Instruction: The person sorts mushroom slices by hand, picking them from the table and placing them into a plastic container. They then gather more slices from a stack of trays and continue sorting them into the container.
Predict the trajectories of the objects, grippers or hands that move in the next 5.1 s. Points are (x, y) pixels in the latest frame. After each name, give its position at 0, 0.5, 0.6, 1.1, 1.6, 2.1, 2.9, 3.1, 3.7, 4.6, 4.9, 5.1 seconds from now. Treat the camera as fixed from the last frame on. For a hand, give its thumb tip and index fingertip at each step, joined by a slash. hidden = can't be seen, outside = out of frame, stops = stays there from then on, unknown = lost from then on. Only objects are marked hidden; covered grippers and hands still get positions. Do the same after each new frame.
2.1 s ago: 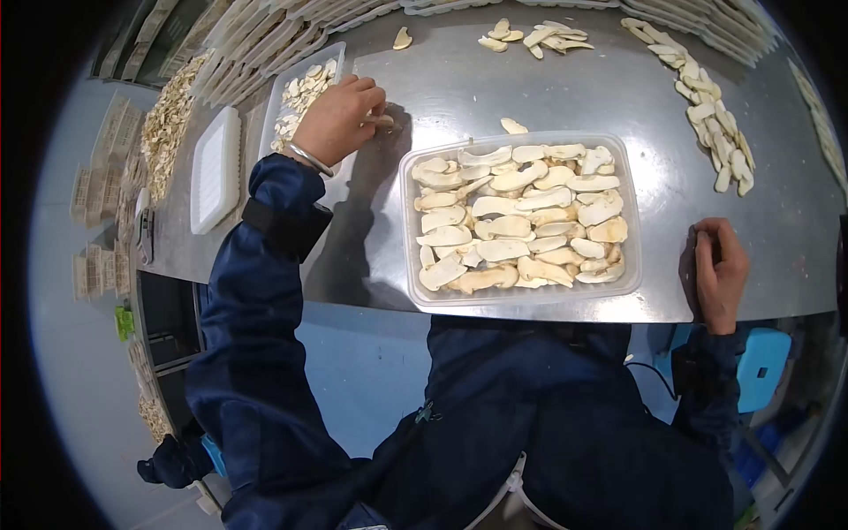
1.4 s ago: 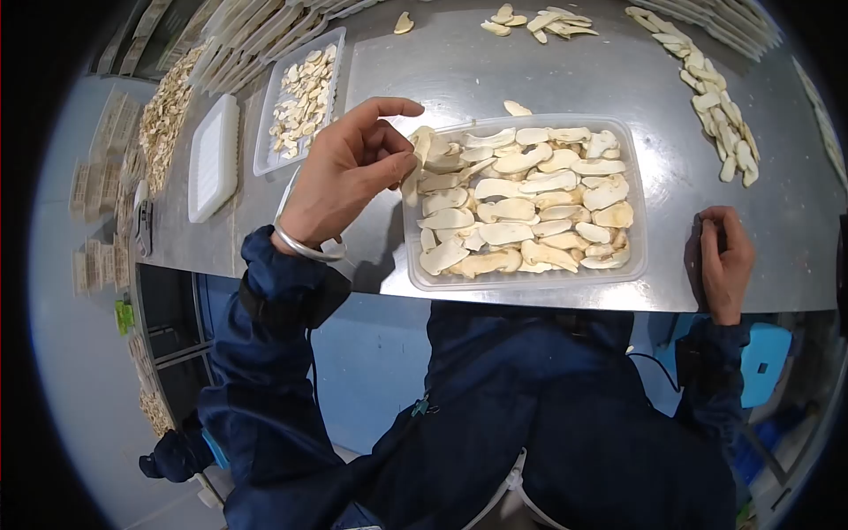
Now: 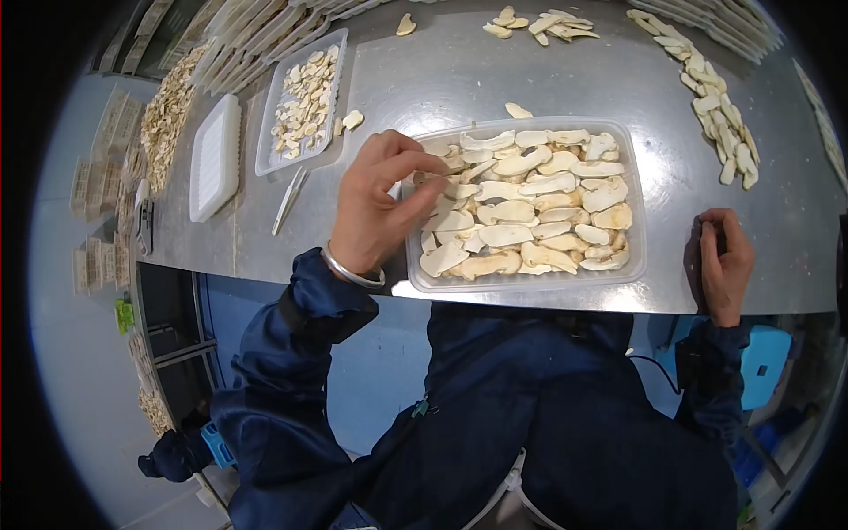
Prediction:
short broad mushroom slice: (352, 119) (352, 119) (352, 119) (351, 116) (422, 157) (428, 197) stops
wide yellowish mushroom slice: (405, 25) (405, 25) (405, 25) (405, 25) (405, 25) (405, 25) (405, 25) (405, 25) (412, 17) (510, 191) stops
left hand: (438, 186)/(439, 170) (460, 190)/(461, 178) (443, 176)/(443, 163) (348, 120)/(340, 111) (407, 153)/(410, 145) (415, 195)/(416, 182) (361, 73)/(360, 65) (396, 27)/(383, 36) (420, 23)/(397, 16) (490, 179)/(495, 176) (481, 149)/(490, 144) (489, 99)/(499, 87)

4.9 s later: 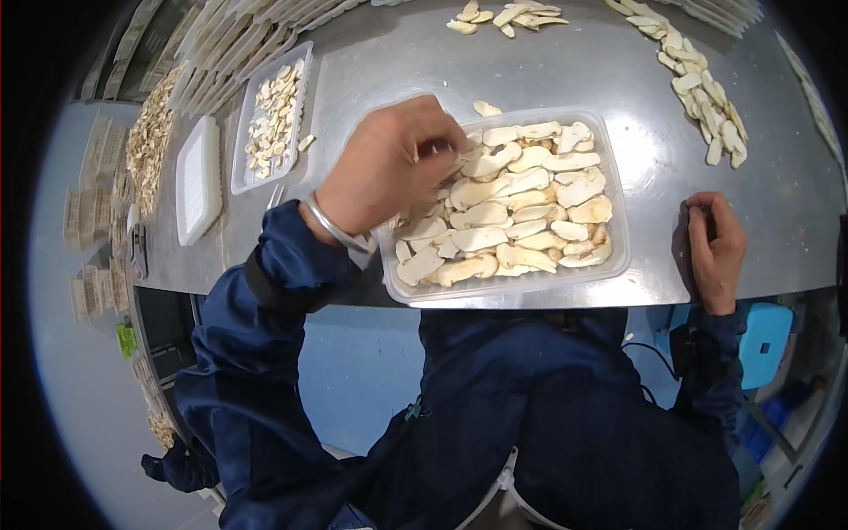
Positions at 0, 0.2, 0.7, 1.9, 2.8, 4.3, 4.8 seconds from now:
small tapered mushroom slice: (486, 109) (486, 109) (484, 89) hidden hidden hidden hidden
small oval mushroom slice: (461, 26) (461, 26) (461, 26) (461, 26) (469, 32) (423, 84) (411, 275)
left hand: (448, 153)/(457, 147) (454, 100)/(464, 86) (479, 92)/(470, 83) (496, 93)/(494, 86) (457, 28)/(457, 17) (408, 97)/(404, 84) (397, 290)/(393, 282)

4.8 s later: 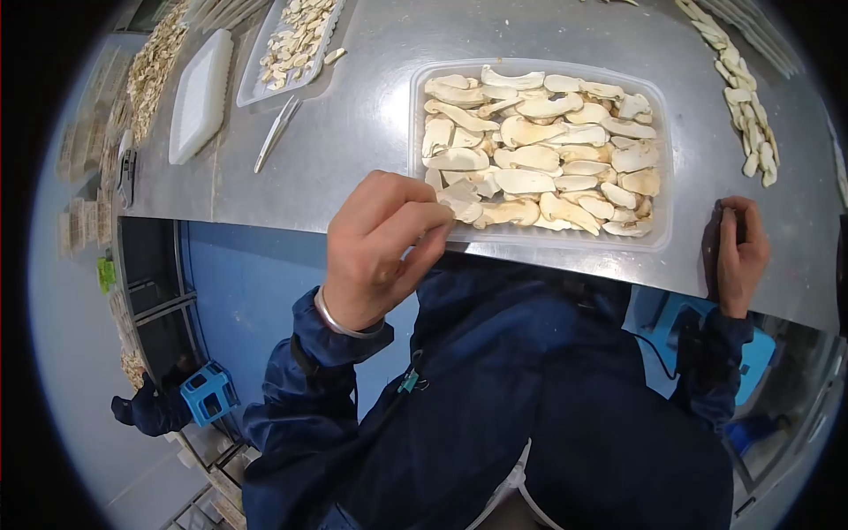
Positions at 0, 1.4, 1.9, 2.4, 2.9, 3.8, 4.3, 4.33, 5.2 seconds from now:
small oval mushroom slice: (457, 209) (423, 219) stops
long flat mushroom slice: hidden hidden hidden hidden (690, 22) (666, 27) (598, 136) (598, 137) (551, 180)
left hand: (439, 224)/(444, 211) (402, 191)/(390, 140) (392, 190)/(365, 144) (373, 199)/(346, 162) (377, 178)/(350, 147) (367, 175)/(348, 152) (367, 174)/(348, 154) (367, 174)/(348, 154) (380, 177)/(349, 150)
right hand: (731, 212)/(727, 206) (751, 213)/(750, 197) (750, 72)/(726, 9) (674, 4)/outside (692, 27)/(681, 4) (688, 43)/(691, 40) (636, 132)/(631, 120) (636, 132)/(630, 120) (590, 175)/(583, 160)

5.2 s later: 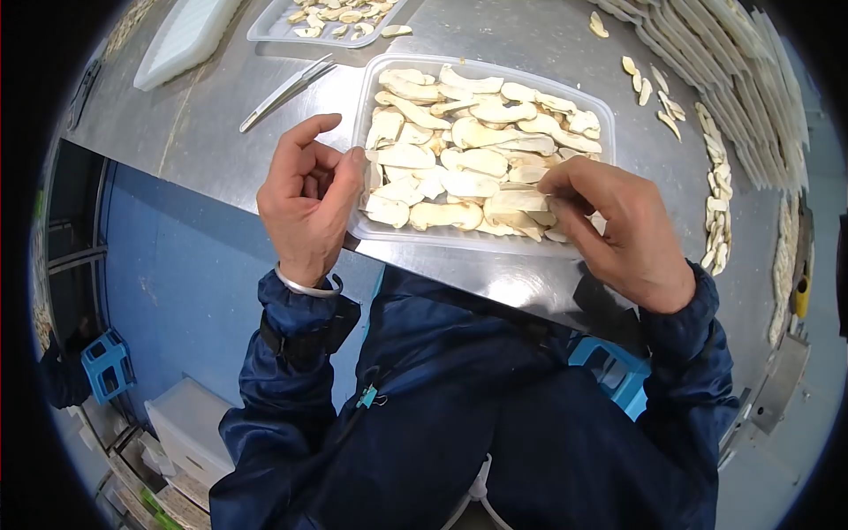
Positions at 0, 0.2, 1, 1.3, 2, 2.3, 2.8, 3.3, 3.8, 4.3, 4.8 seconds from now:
long flat mushroom slice: (519, 201) (508, 209) (498, 223) (506, 222) stops
short yellowish mushroom slice: (628, 65) (628, 65) (628, 65) (628, 65) (628, 67) (611, 174) (588, 214) (589, 200) stops
slender curved mushroom slice: (669, 125) (669, 125) (669, 125) (669, 125) (669, 125) (669, 125) (669, 125) (669, 125) (662, 119) (611, 198) (561, 228)
right hand: (561, 204)/(559, 190) (549, 213)/(546, 197) (536, 226)/(536, 219) (653, 112)/(646, 94) (627, 61)/(633, 61) (618, 171)/(613, 162) (606, 207)/(613, 196) (624, 184)/(632, 167) (673, 128)/(678, 127) (642, 209)/(648, 200) (610, 223)/(619, 222)

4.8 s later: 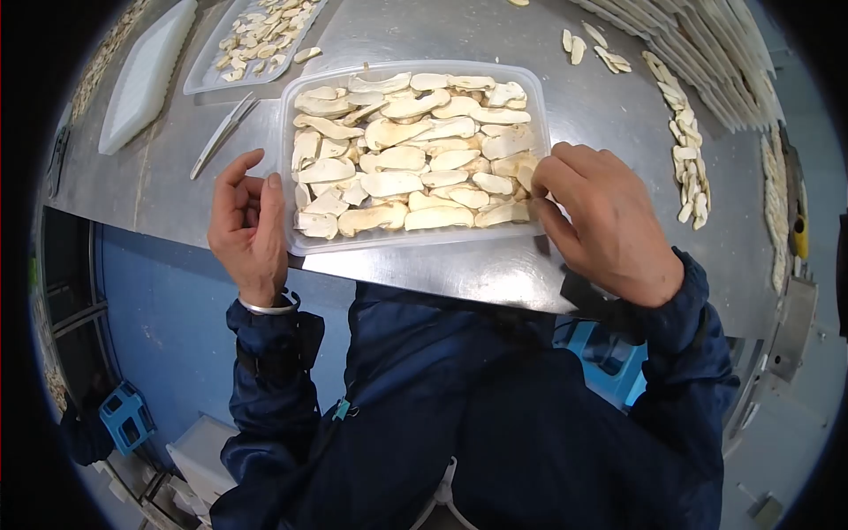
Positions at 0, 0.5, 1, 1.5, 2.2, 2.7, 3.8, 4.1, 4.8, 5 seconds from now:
oblong pale mushroom slice: (578, 49) (578, 49) (577, 41) (515, 95) (476, 100) (471, 102) (476, 110) stops
narrow pale mushroom slice: (567, 40) (567, 40) (567, 40) (567, 40) (567, 40) (567, 40) (567, 40) (546, 44) (528, 106) (523, 114)
right hand: (549, 199)/(559, 195) (619, 71)/(624, 71) (587, 53)/(599, 56) (552, 107)/(543, 92) (514, 99)/(507, 87) (508, 114)/(502, 101) (575, 43)/(553, 30) (569, 45)/(563, 41) (551, 115)/(557, 117) (548, 120)/(557, 125)

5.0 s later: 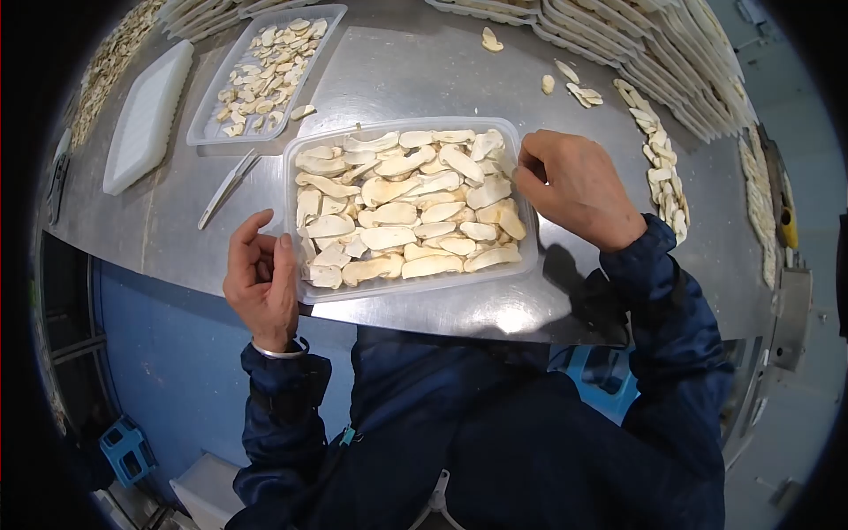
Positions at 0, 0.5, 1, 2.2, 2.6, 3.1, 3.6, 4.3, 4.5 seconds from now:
small rounded mushroom slice: (547, 83) (547, 83) hidden (554, 104) (421, 106) (333, 145) (339, 149) stops
small thin mushroom slice: (302, 111) (302, 111) (302, 111) (302, 111) (302, 111) (302, 111) (302, 111) (302, 111) (274, 108)
left hand: (282, 236)/(266, 213) (279, 239)/(265, 213) (280, 240)/(267, 212) (284, 237)/(266, 214) (288, 241)/(270, 216) (291, 245)/(267, 217) (293, 248)/(273, 219) (257, 114)/(262, 96) (269, 109)/(270, 97)
right hand: (527, 170)/(536, 173) (578, 93)/(583, 91) (551, 85)/(559, 79) (559, 105)/(564, 99) (423, 96)/(420, 86) (329, 129)/(324, 126) (503, 86)/(489, 67) (580, 157)/(567, 133) (623, 227)/(620, 202)

